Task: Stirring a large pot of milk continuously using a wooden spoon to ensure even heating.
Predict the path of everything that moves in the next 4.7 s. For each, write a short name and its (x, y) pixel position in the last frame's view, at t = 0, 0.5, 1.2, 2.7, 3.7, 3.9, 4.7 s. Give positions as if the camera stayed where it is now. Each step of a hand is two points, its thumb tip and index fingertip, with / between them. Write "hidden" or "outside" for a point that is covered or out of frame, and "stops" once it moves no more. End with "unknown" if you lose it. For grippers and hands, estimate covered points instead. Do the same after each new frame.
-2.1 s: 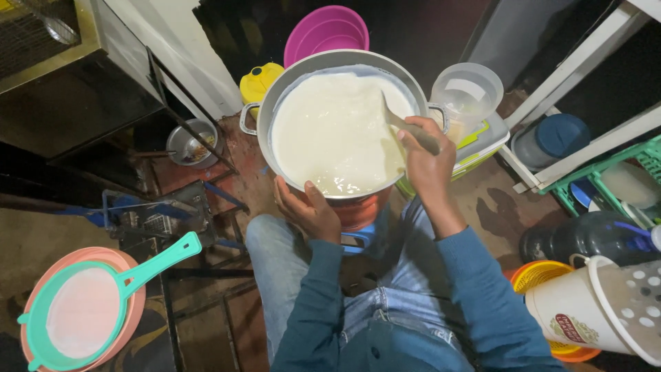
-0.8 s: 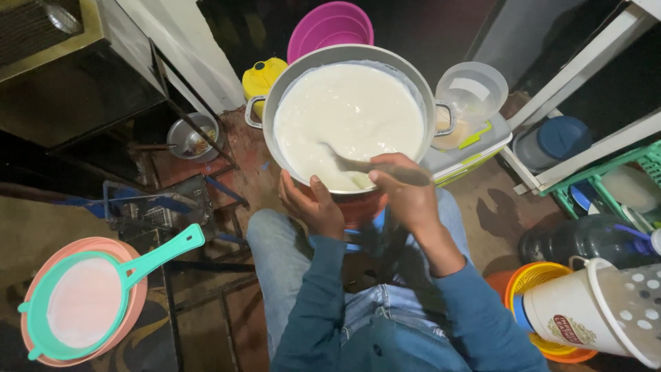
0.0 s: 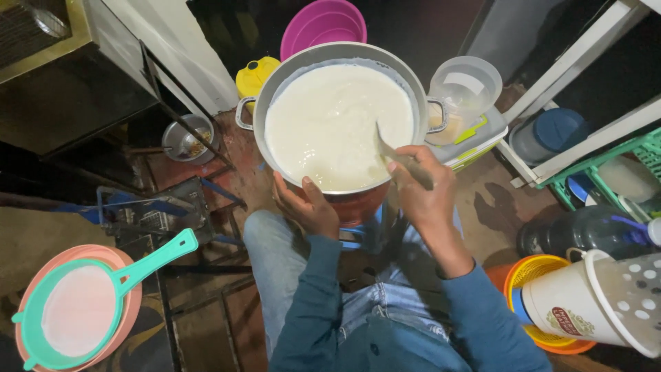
wooden spoon: (398, 158) (352, 186) (347, 133) (258, 116) (346, 184) (344, 189) (416, 143)
left hand: (304, 181)/(274, 174) (307, 182)/(275, 175) (307, 181)/(275, 174) (250, 169)/(242, 167) (288, 194)/(267, 194) (292, 192)/(272, 191) (293, 189)/(276, 188)
right hand: (396, 167)/(396, 156) (344, 195)/(345, 180) (352, 141)/(348, 129) (180, 159)/(188, 152) (341, 202)/(340, 187) (345, 201)/(339, 191) (413, 150)/(415, 136)

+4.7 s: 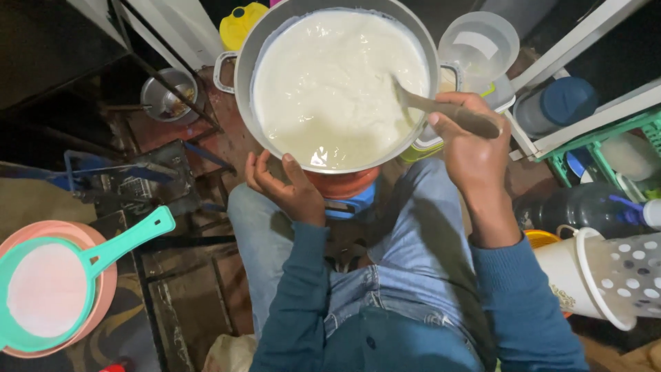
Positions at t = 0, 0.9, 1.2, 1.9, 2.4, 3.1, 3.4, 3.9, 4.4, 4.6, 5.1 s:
wooden spoon: (434, 107) (318, 146) (331, 96) (395, 115) (339, 160) (419, 138) (431, 121) (380, 151) (322, 154) (320, 121) (386, 84)
right hand: (430, 115)/(433, 98) (314, 160)/(312, 141) (335, 109)/(333, 93) (390, 126)/(393, 110) (335, 176)/(335, 157) (419, 146)/(425, 127) (433, 131)/(438, 113) (374, 164)/(377, 147) (322, 170)/(318, 151) (324, 134)/(321, 117) (387, 93)/(388, 79)

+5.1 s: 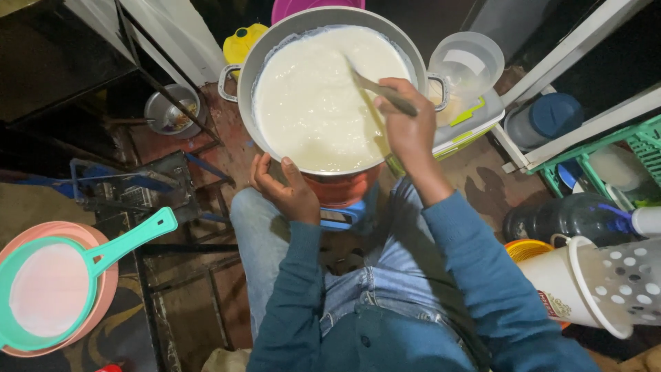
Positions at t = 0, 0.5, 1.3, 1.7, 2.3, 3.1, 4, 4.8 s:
wooden spoon: (376, 89) (376, 133) (400, 138) (401, 109) (355, 105) (344, 131) (404, 116) (373, 151)
right hand: (377, 97)/(378, 85) (370, 146)/(373, 131) (401, 146)/(401, 131) (403, 118)/(403, 103) (357, 115)/(357, 102) (346, 140)/(345, 126) (406, 122)/(405, 111) (374, 157)/(371, 145)

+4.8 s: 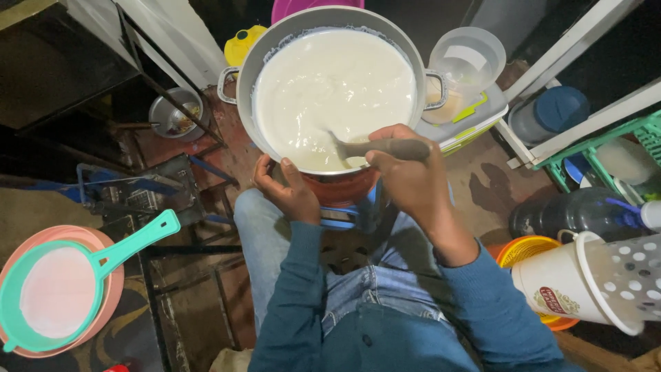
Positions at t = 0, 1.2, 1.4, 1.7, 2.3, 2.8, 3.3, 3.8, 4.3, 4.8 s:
wooden spoon: (370, 149) (366, 112) (356, 118) (334, 133) (326, 111) (379, 109) (377, 142) (351, 158) (371, 142) (392, 129)
right hand: (371, 155)/(368, 143) (366, 123)/(366, 110) (360, 128)/(360, 119) (335, 146)/(333, 132) (337, 124)/(330, 112) (380, 121)/(381, 106) (375, 150)/(377, 137) (352, 165)/(353, 154) (371, 150)/(373, 138) (393, 140)/(394, 126)

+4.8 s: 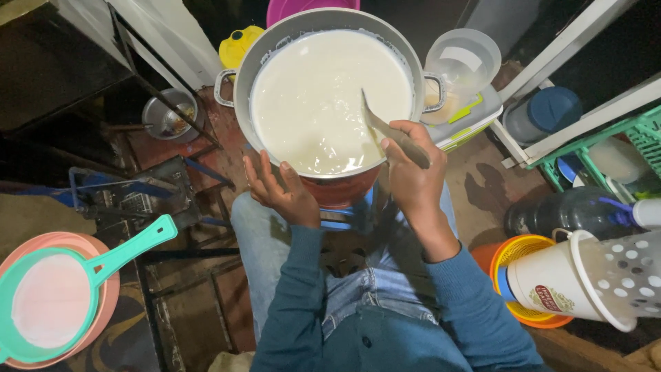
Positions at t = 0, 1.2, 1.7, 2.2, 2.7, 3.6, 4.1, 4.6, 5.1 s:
wooden spoon: (390, 131) (343, 163) (354, 155) (356, 155) (359, 158) (346, 166) (366, 149) (358, 159) (363, 157)
right hand: (392, 143)/(392, 128) (345, 172)/(342, 160) (354, 165)/(354, 152) (356, 164)/(356, 152) (360, 168)/(359, 156) (347, 173)/(346, 164) (365, 159)/(368, 145) (357, 169)/(357, 156) (364, 166)/(365, 153)

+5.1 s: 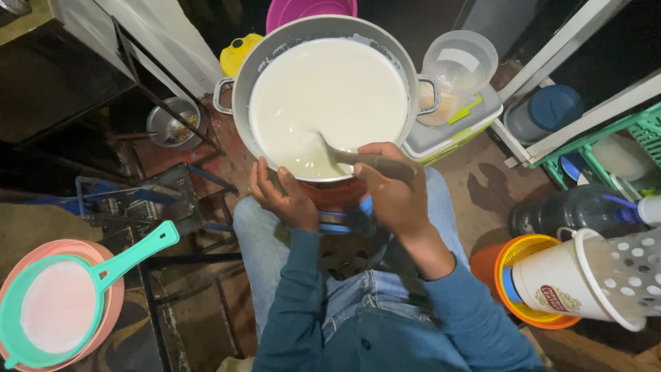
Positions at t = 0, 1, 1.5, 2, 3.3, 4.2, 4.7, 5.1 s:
wooden spoon: (358, 159) (349, 168) (345, 171) (355, 162) (347, 171) (364, 147) (390, 139) (372, 155)
right hand: (359, 168)/(360, 155) (345, 178)/(345, 164) (349, 179)/(348, 167) (350, 173)/(354, 160) (344, 182)/(344, 168) (365, 156)/(366, 140) (390, 151)/(391, 138) (366, 165)/(369, 151)

